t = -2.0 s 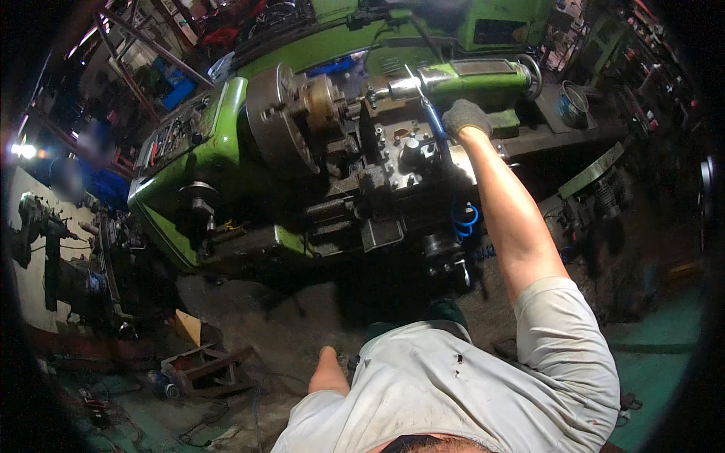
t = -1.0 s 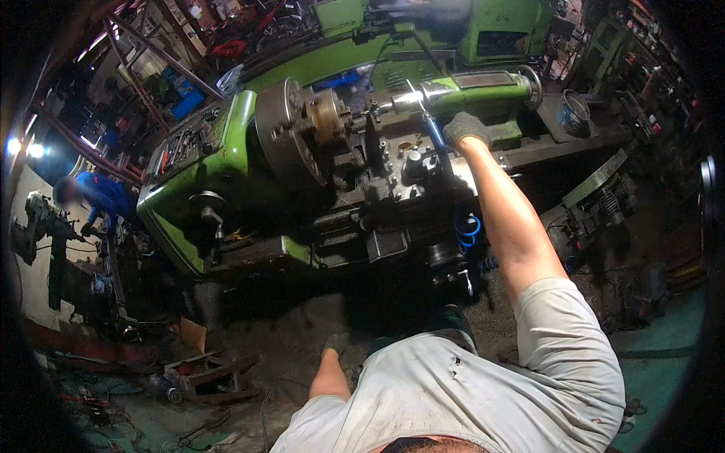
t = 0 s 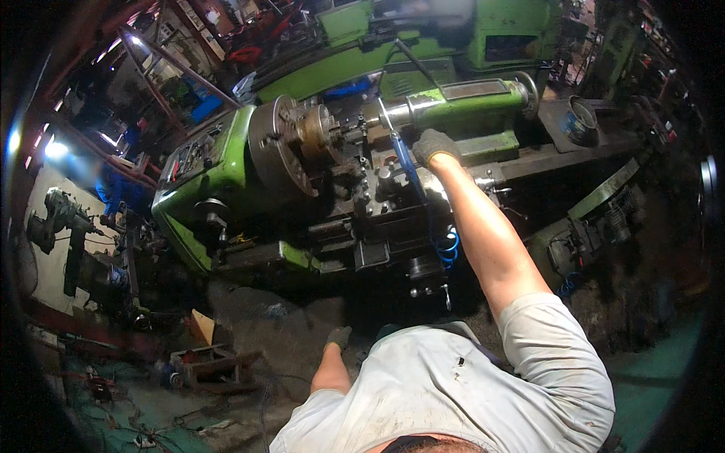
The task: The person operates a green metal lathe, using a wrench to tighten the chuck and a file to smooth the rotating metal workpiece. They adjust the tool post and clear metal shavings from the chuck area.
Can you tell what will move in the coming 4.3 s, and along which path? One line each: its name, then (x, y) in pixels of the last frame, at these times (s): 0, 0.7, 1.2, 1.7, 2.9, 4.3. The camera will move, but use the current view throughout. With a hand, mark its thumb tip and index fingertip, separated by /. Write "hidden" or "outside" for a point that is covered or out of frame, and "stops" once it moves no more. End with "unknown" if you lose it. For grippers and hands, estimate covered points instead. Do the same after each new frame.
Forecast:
left hand: (350, 328)/(349, 333) (357, 333)/(355, 329) (366, 320)/(366, 322) (356, 333)/(357, 335) (354, 310)/(351, 312) (358, 330)/(354, 334)
right hand: (421, 145)/(424, 146) (420, 145)/(429, 146) (433, 148)/(439, 150) (422, 144)/(423, 143) (437, 148)/(439, 151) (424, 144)/(423, 146)

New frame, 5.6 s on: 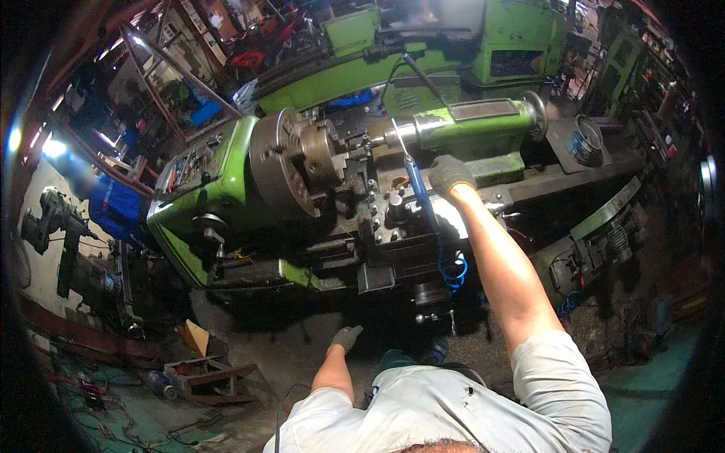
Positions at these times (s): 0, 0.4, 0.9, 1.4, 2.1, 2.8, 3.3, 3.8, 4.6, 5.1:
blue air blow gun with metal nozzle: (415, 177) (415, 177) (415, 177) (415, 177) (415, 177) (415, 177) (415, 177) (415, 177) (430, 174) (447, 141)
thin metal lathe control lever: hidden hidden (313, 279) (313, 279) (311, 282) (310, 279) (310, 279) (318, 293) stops
left hand: (361, 328)/(355, 329) (353, 323)/(347, 325) (352, 312)/(345, 312) (326, 303)/(330, 303) (318, 287)/(316, 287) (321, 298)/(319, 298) (315, 290)/(313, 290) (345, 316)/(331, 309) (385, 214)/(378, 203) (406, 209)/(392, 196)
right hand: (436, 171)/(436, 170) (437, 171)/(436, 171) (444, 172)/(442, 170) (521, 272)/(521, 267) (511, 363)/(516, 361) (504, 366)/(509, 365) (502, 353)/(506, 351) (532, 333)/(538, 330) (422, 210)/(418, 183) (445, 154)/(440, 152)

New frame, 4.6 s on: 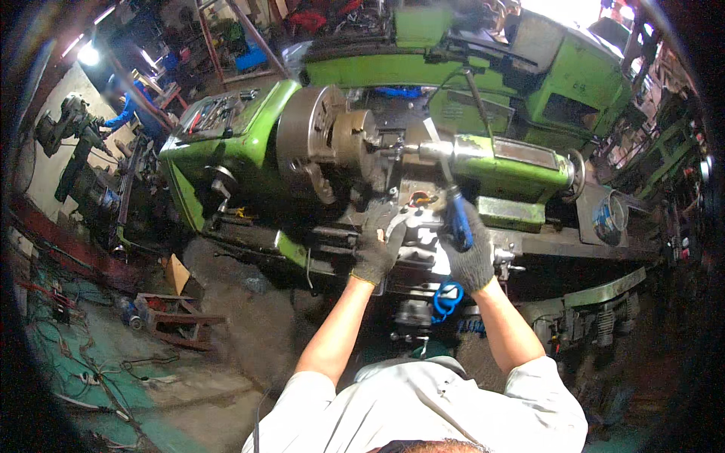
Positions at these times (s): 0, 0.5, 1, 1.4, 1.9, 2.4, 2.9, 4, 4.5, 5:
blue air blow gun with metal nozzle: (457, 210) (484, 179) (416, 163) (413, 163) (399, 126) (395, 140) (426, 157) (412, 166) stops
left hand: (397, 226)/(393, 213) (419, 228)/(409, 210) (422, 230)/(411, 213) (423, 230)/(412, 211) (433, 218)/(420, 189) (431, 212)/(414, 194) (433, 224)/(422, 202) (422, 231)/(409, 211) stops
right hand: (436, 240)/(441, 211) (478, 193)/(472, 185) (408, 171)/(412, 158) (406, 170)/(415, 154) (432, 153)/(419, 140) (425, 146)/(424, 134) (421, 164)/(425, 147) (405, 176)/(415, 167) stops

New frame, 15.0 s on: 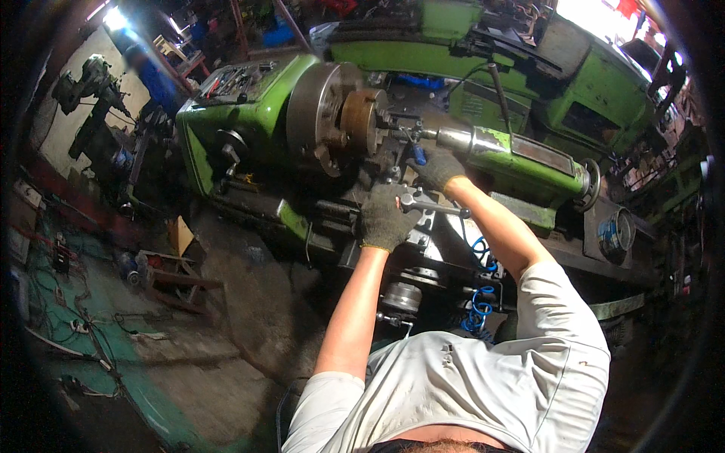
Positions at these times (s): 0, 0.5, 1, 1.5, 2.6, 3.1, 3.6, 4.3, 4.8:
blue air blow gun with metal nozzle: (418, 153) (417, 153) (416, 154) (422, 154) (419, 155) (415, 148) (417, 151) (424, 153) (472, 171)
right hand: (410, 159)/(421, 154) (410, 163)/(421, 154) (407, 160)/(421, 155) (414, 164)/(424, 151) (412, 164)/(421, 155) (407, 156)/(420, 152) (410, 156)/(422, 153) (416, 163)/(426, 152) (453, 179)/(480, 156)

